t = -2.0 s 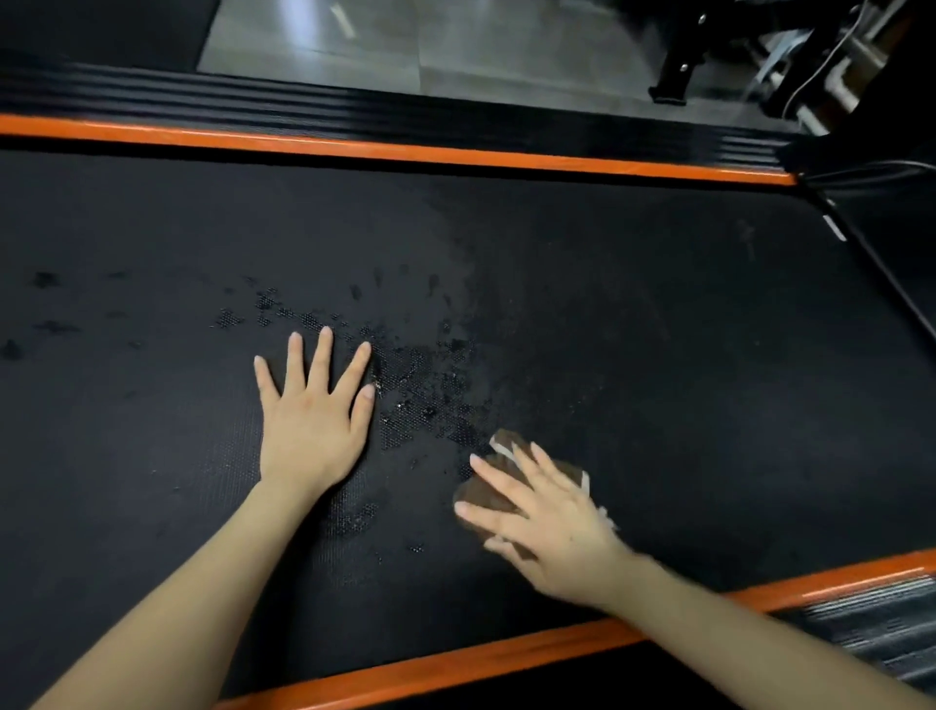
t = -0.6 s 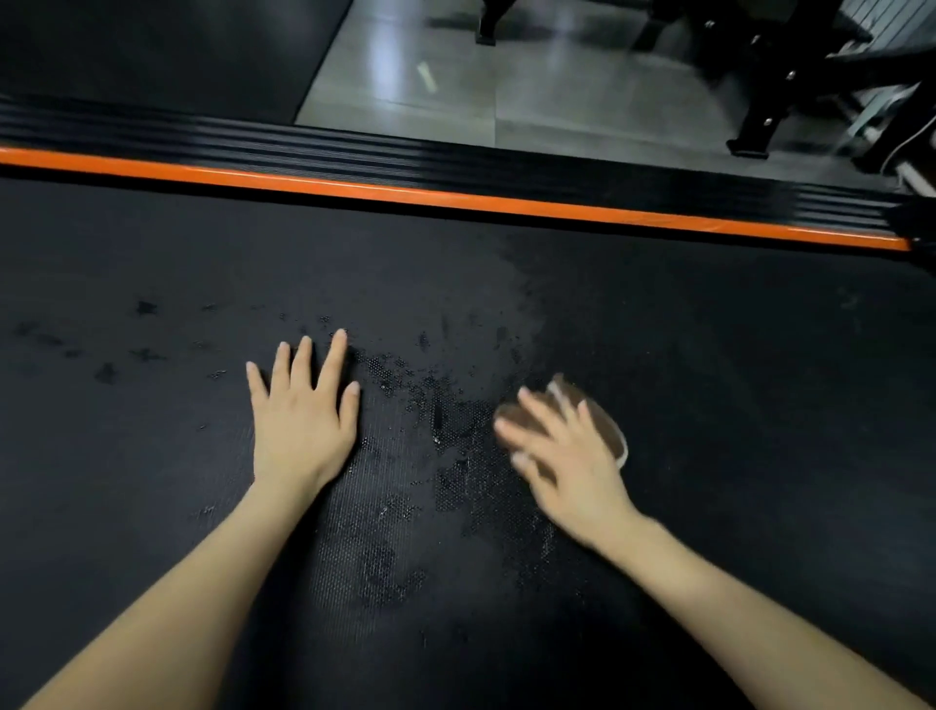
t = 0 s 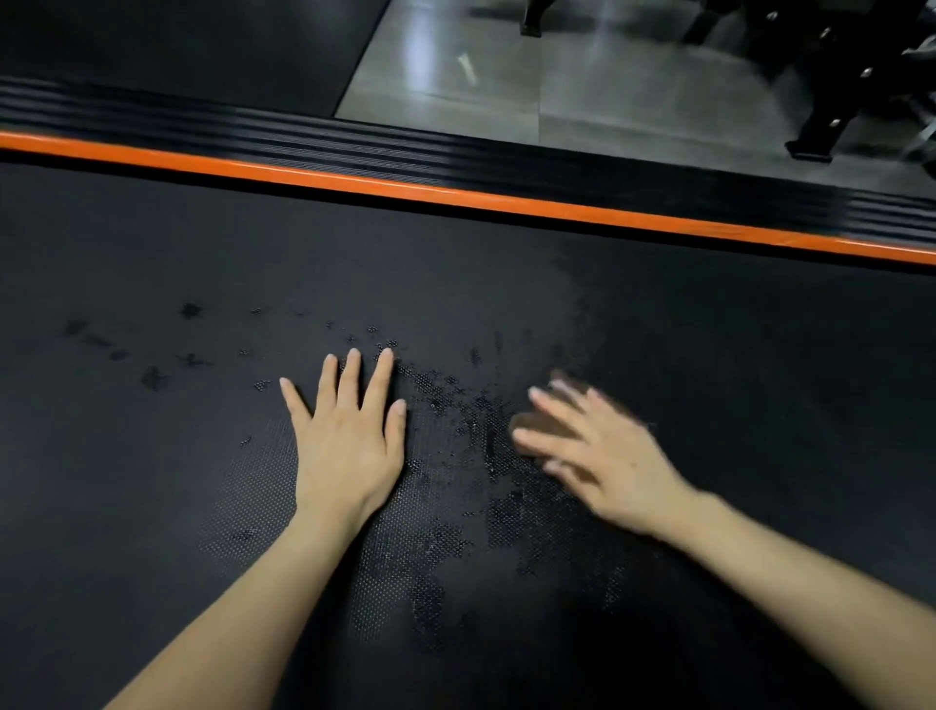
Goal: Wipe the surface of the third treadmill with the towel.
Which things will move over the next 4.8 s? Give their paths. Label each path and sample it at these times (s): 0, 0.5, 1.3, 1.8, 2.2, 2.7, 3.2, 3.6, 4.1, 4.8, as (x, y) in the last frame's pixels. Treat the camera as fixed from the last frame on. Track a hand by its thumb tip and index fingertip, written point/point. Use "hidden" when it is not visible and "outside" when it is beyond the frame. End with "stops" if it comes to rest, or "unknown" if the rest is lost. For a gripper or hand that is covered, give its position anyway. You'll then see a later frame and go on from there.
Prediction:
brown towel with white trim: (573, 422) (540, 399) (558, 313) (533, 271) (577, 262) (595, 268) (628, 317) (652, 450) (712, 589) outside
right hand: (542, 458)/(516, 426) (503, 425)/(483, 400) (503, 308)/(503, 288) (485, 270)/(484, 248) (536, 241)/(547, 225) (559, 257)/(561, 236) (582, 303)/(579, 281) (612, 455)/(593, 426) (667, 597)/(640, 538) outside/(621, 672)

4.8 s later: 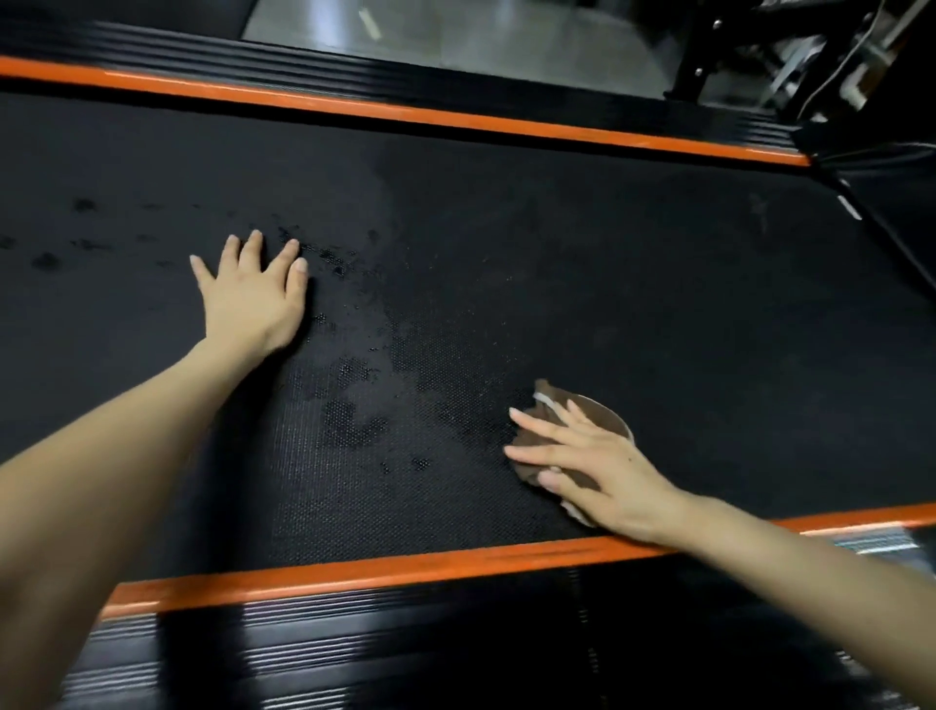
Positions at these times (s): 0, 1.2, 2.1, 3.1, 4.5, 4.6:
brown towel with white trim: (567, 439) (427, 434) (412, 295) (352, 280) (379, 181) (338, 213)
left hand: (298, 263)/(290, 241) (246, 273)/(244, 234) (249, 288)/(245, 248) (238, 238)/(236, 209) (236, 235)/(237, 207) (234, 235)/(224, 207)
right hand: (536, 465)/(500, 439) (379, 477)/(353, 457) (368, 300)/(366, 275) (313, 276)/(308, 260) (338, 167)/(342, 151) (304, 218)/(295, 194)

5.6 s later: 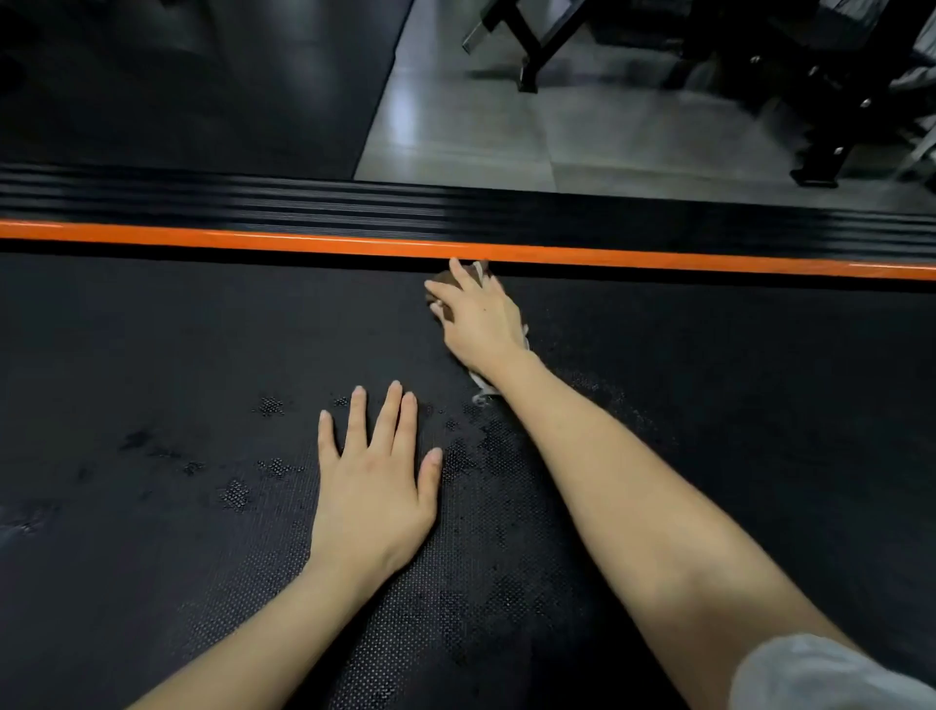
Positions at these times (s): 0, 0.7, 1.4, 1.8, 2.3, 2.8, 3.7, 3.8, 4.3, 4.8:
brown towel with white trim: (474, 307) (566, 324) (620, 458) (730, 680) outside outside (568, 607) outside (460, 616) (510, 455)
left hand: (437, 445)/(407, 399) (436, 443)/(408, 391) (417, 436)/(405, 387) (345, 642)/(348, 547) (307, 694)/(322, 584) (291, 681)/(316, 587) (308, 684)/(318, 581) (290, 698)/(310, 576) (257, 538)/(260, 468) (250, 551)/(269, 467)
right hand: (441, 307)/(429, 281) (542, 331)/(523, 306) (571, 469)/(556, 452) (679, 694)/(645, 638) outside outside (497, 626)/(470, 581) outside (400, 642)/(383, 595) (460, 454)/(456, 418)

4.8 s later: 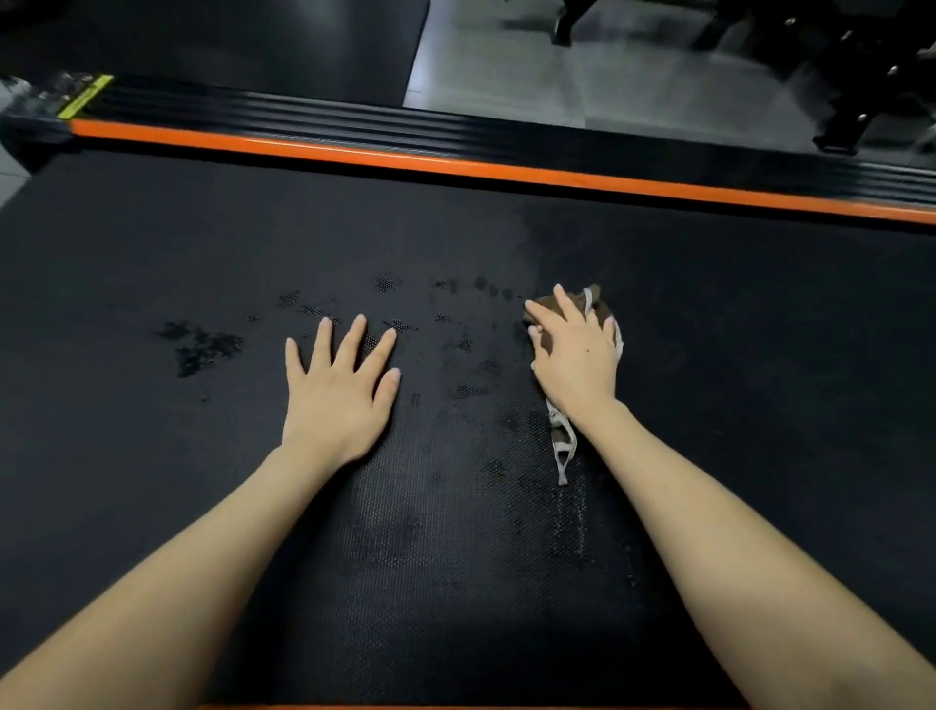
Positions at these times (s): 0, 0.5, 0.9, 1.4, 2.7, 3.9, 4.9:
brown towel with white trim: (573, 331) (551, 303) (561, 274) (520, 261) (513, 215) (560, 313) (604, 511)
left hand: (397, 369)/(391, 326) (411, 317)/(409, 283) (413, 318)/(409, 286) (412, 322)/(408, 292) (409, 322)/(407, 294) (403, 318)/(405, 285) (313, 453)/(320, 402)
right hand: (535, 328)/(529, 304) (510, 305)/(504, 282) (530, 274)/(519, 252) (475, 266)/(472, 244) (496, 218)/(495, 182) (539, 320)/(527, 299) (580, 521)/(564, 443)

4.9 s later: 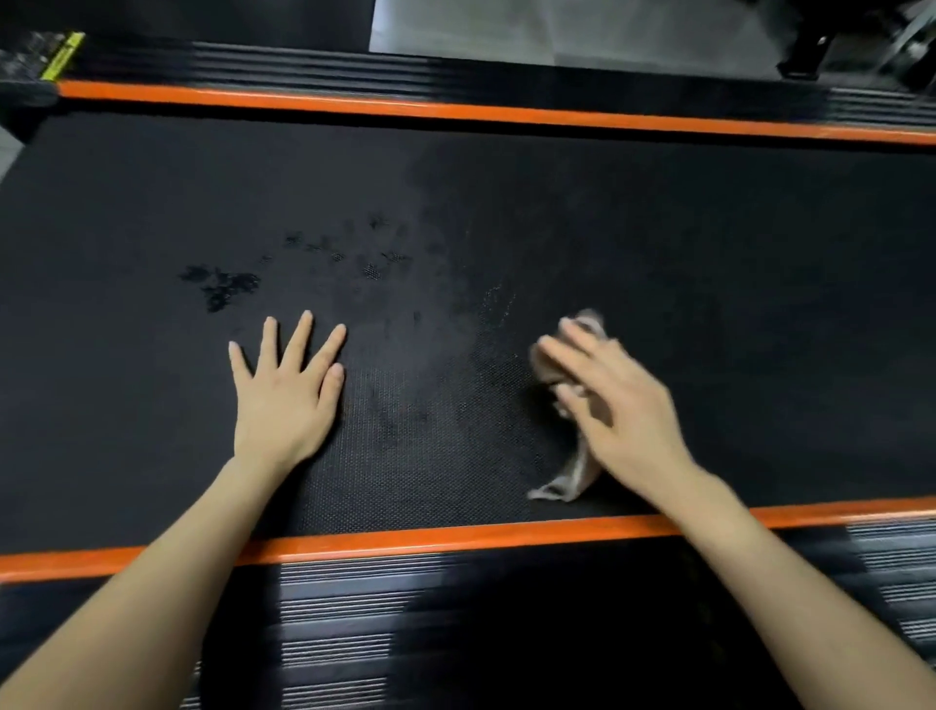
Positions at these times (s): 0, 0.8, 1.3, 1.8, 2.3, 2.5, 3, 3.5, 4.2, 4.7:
brown towel with white trim: (575, 375) (441, 421) (420, 389) (410, 338) (396, 281) (408, 375) (399, 417) (506, 369) (489, 326) (469, 276)
left hand: (339, 364)/(337, 327) (336, 364)/(336, 329) (333, 359)/(331, 321) (299, 314)/(294, 276) (296, 313)/(294, 274) (294, 313)/(292, 274) (295, 315)/(291, 275) (297, 316)/(286, 275) (297, 298)/(294, 258) (311, 265)/(312, 232)
right hand: (557, 383)/(543, 329) (414, 434)/(398, 410) (397, 419)/(385, 375) (366, 352)/(360, 326) (366, 287)/(358, 268) (389, 395)/(369, 375) (397, 432)/(363, 408) (476, 393)/(486, 327) (462, 336)/(453, 316) (448, 285)/(440, 263)

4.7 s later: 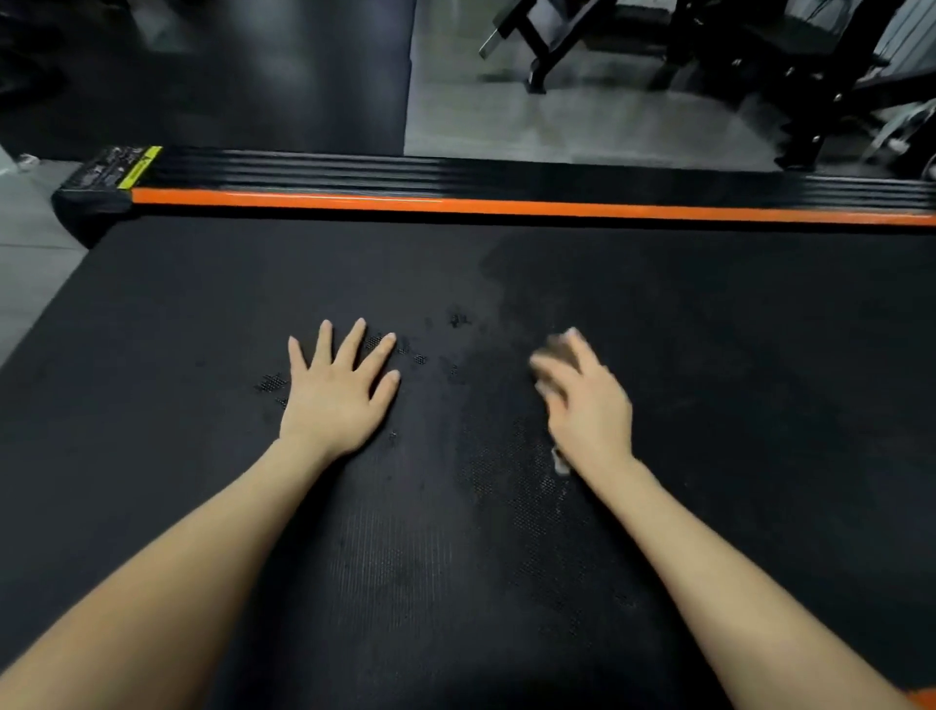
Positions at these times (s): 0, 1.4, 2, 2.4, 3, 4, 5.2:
brown towel with white trim: (565, 373) (501, 271) (511, 264) (402, 266) (426, 231) (450, 313) (537, 599)
left hand: (395, 368)/(389, 330) (392, 368)/(387, 335) (394, 367)/(370, 333) (393, 365)/(368, 328) (394, 366)/(369, 331) (393, 366)/(369, 327) (275, 522)/(275, 461)
right hand: (540, 384)/(531, 360) (488, 280)/(475, 264) (492, 286)/(496, 259) (395, 284)/(381, 273) (406, 244)/(393, 233) (429, 340)/(426, 299) (534, 634)/(487, 610)

